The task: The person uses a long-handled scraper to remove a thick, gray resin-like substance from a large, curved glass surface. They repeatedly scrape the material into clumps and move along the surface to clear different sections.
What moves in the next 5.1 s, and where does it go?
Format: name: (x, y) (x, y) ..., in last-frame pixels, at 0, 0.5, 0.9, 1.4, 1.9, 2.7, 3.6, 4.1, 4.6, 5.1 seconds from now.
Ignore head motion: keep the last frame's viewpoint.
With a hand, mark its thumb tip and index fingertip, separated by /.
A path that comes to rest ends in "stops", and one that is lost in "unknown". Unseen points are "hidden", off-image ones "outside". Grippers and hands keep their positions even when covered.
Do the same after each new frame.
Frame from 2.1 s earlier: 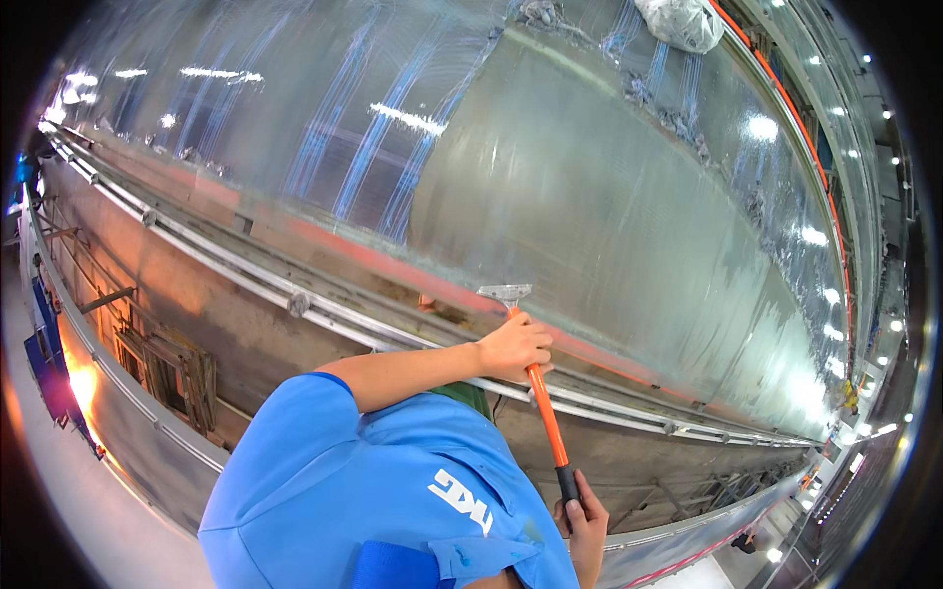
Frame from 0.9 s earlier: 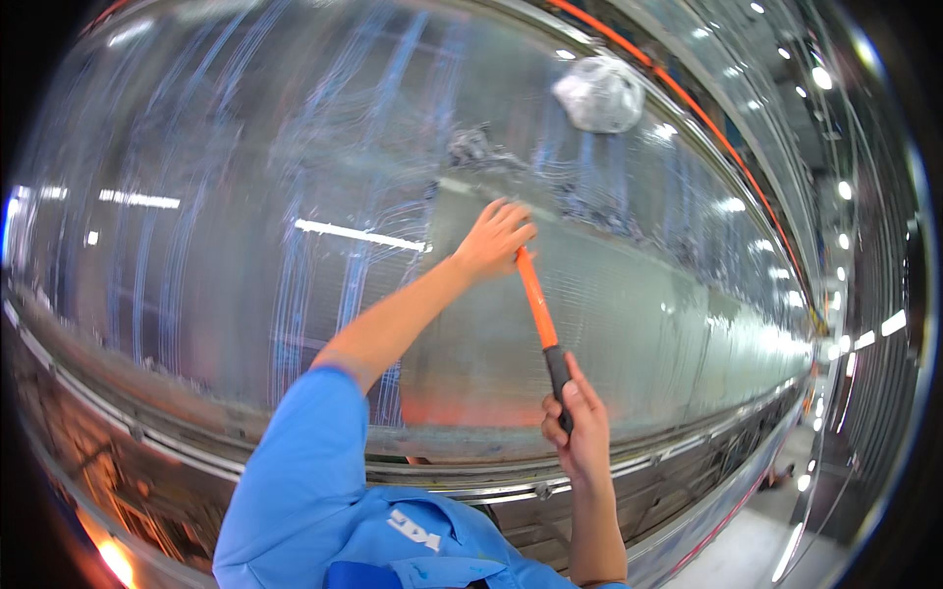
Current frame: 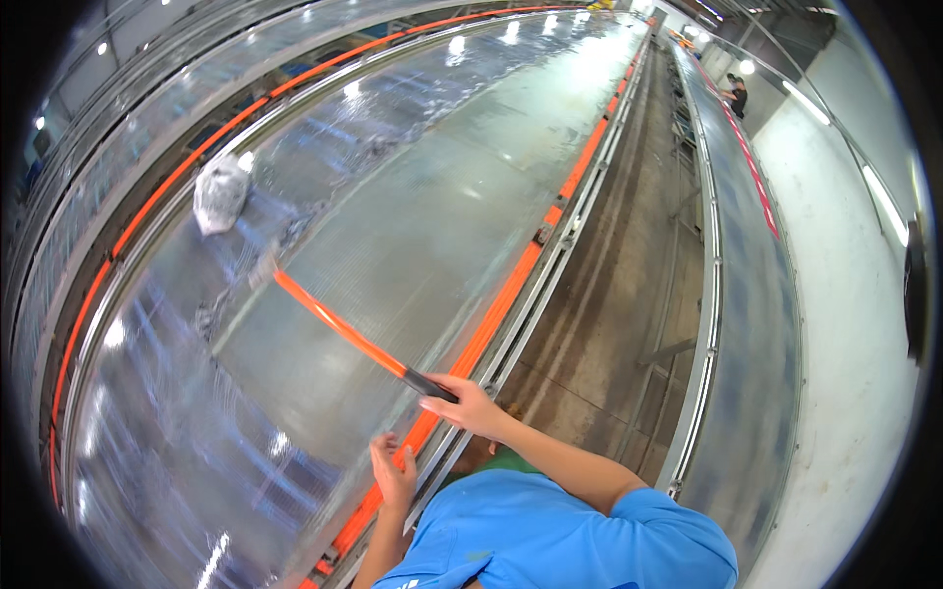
long orange-handled scraper with black grip: (351, 336) (554, 300) (594, 238) (536, 178) (513, 146) (478, 151) (396, 117) (457, 161) (521, 232) (542, 370)
left hand: (409, 452)/(392, 438) (463, 362)/(453, 362) (459, 377)/(452, 375) (464, 393)/(457, 387) (466, 396)/(456, 397) (466, 397)/(459, 396) (463, 394)/(459, 393) (458, 388)/(454, 387) (452, 377)/(436, 383) (586, 440)/(582, 451)
right hand: (425, 404)/(418, 379) (601, 353)/(589, 344) (635, 271)/(628, 258) (587, 192)/(576, 185) (563, 149)/(548, 143) (532, 153)/(516, 148) (453, 116)/(437, 118) (505, 180)/(515, 206) (577, 271)/(569, 269) (601, 341)/(591, 334)

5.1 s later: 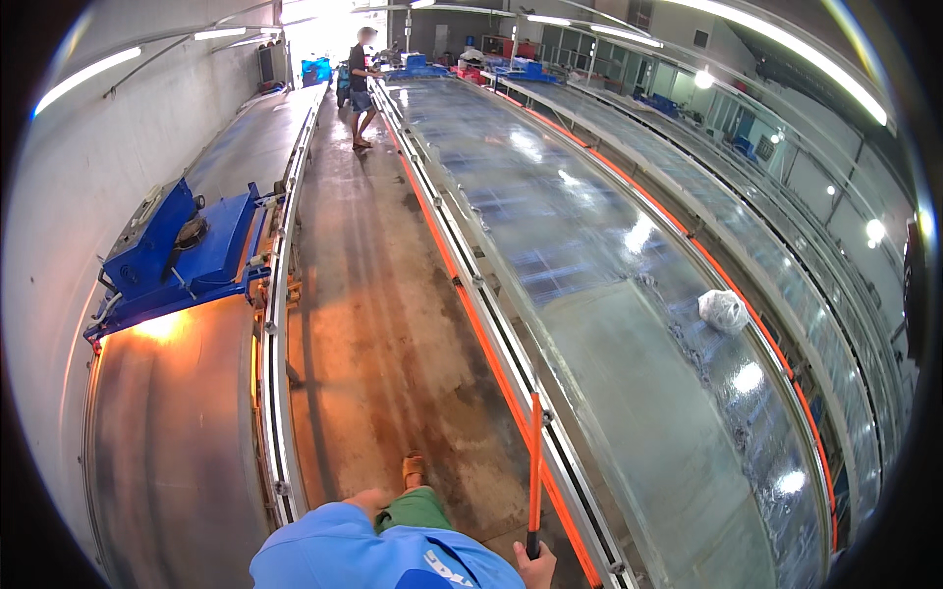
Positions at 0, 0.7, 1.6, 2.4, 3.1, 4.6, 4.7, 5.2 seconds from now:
long orange-handled scraper with black grip: (535, 471) (342, 310) (439, 217) (455, 206) (385, 168) (433, 143) stops
left hand: (399, 503)/(386, 498) (353, 397)/(362, 403) (362, 326)/(358, 330) (397, 298)/(397, 306) (355, 268)/(352, 276) (335, 181)/(334, 185) (338, 180)/(338, 183) (338, 152)/(338, 156)
right hand: (517, 543)/(525, 545) (371, 379)/(385, 388) (433, 264)/(438, 274) (428, 245)/(430, 256) (384, 192)/(392, 204) (423, 156)/(429, 158) (426, 146)/(428, 150) (384, 105)/(382, 106)

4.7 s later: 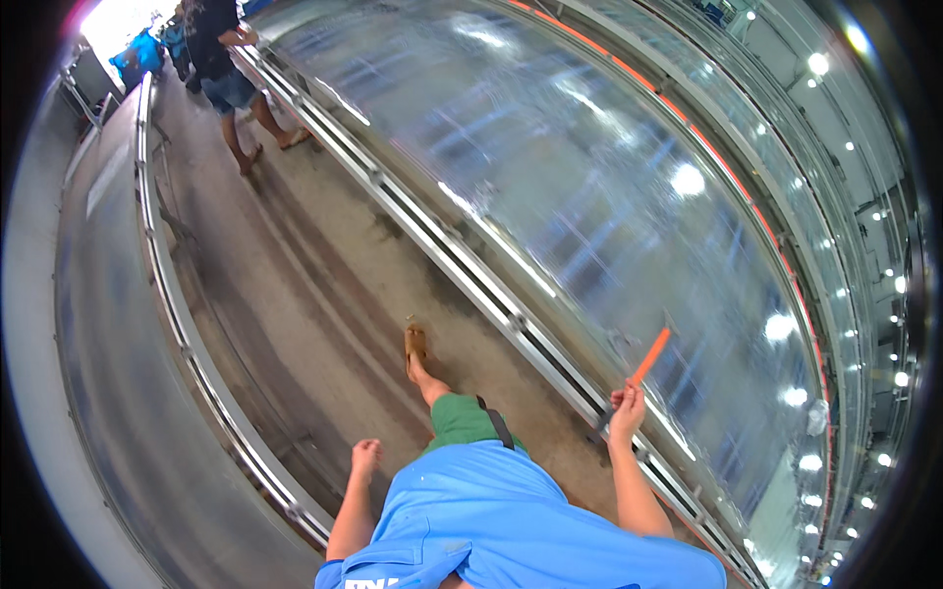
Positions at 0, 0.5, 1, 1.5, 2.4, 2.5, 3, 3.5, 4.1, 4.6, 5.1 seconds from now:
left hand: (377, 441)/(380, 443) (285, 337)/(289, 341) (273, 328)/(273, 337) (231, 178)/(231, 182) (227, 136)/(228, 142) (220, 143)/(222, 149) (211, 137)/(211, 143) (207, 132)/(207, 136) (203, 115)/(209, 120) (182, 112)/(186, 116) (170, 122)/(170, 126)
right hand: (631, 388)/(625, 382) (344, 175)/(340, 179) (309, 132)/(308, 128) (299, 95)/(299, 89) (286, 80)/(291, 79) (285, 83)/(290, 79) (290, 89)/(293, 86) (290, 93)/(293, 89) (249, 83)/(250, 85) (215, 125)/(217, 130) (229, 94)/(230, 100)

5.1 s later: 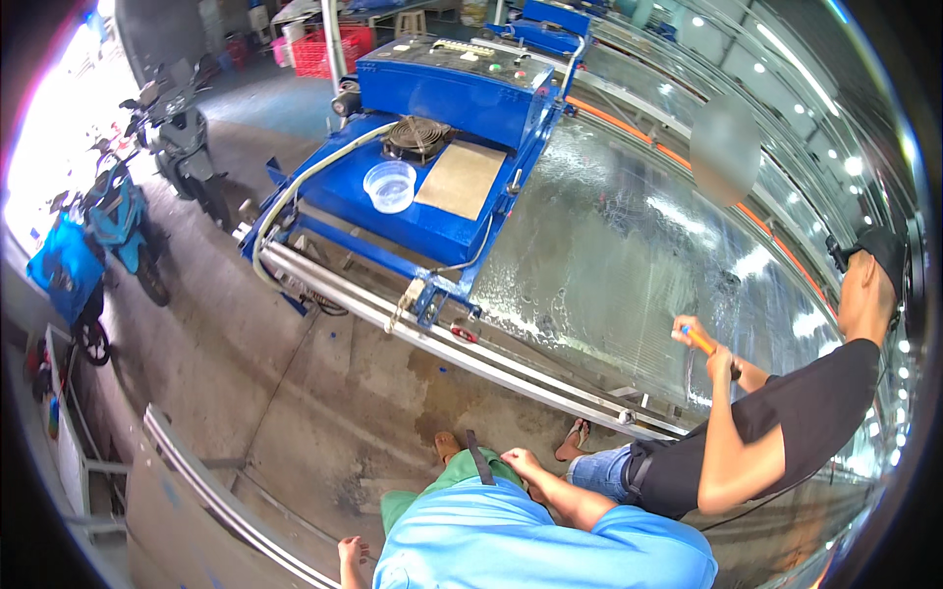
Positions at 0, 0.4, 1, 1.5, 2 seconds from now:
left hand: (358, 534)/(359, 536) (284, 453)/(283, 451) (194, 292)/(197, 293) (181, 318)/(182, 323) (187, 209)/(188, 210)
right hand: (500, 454)/(502, 458) (352, 382)/(354, 383) (217, 320)/(221, 318) (205, 217)/(203, 220) (264, 249)/(264, 252)

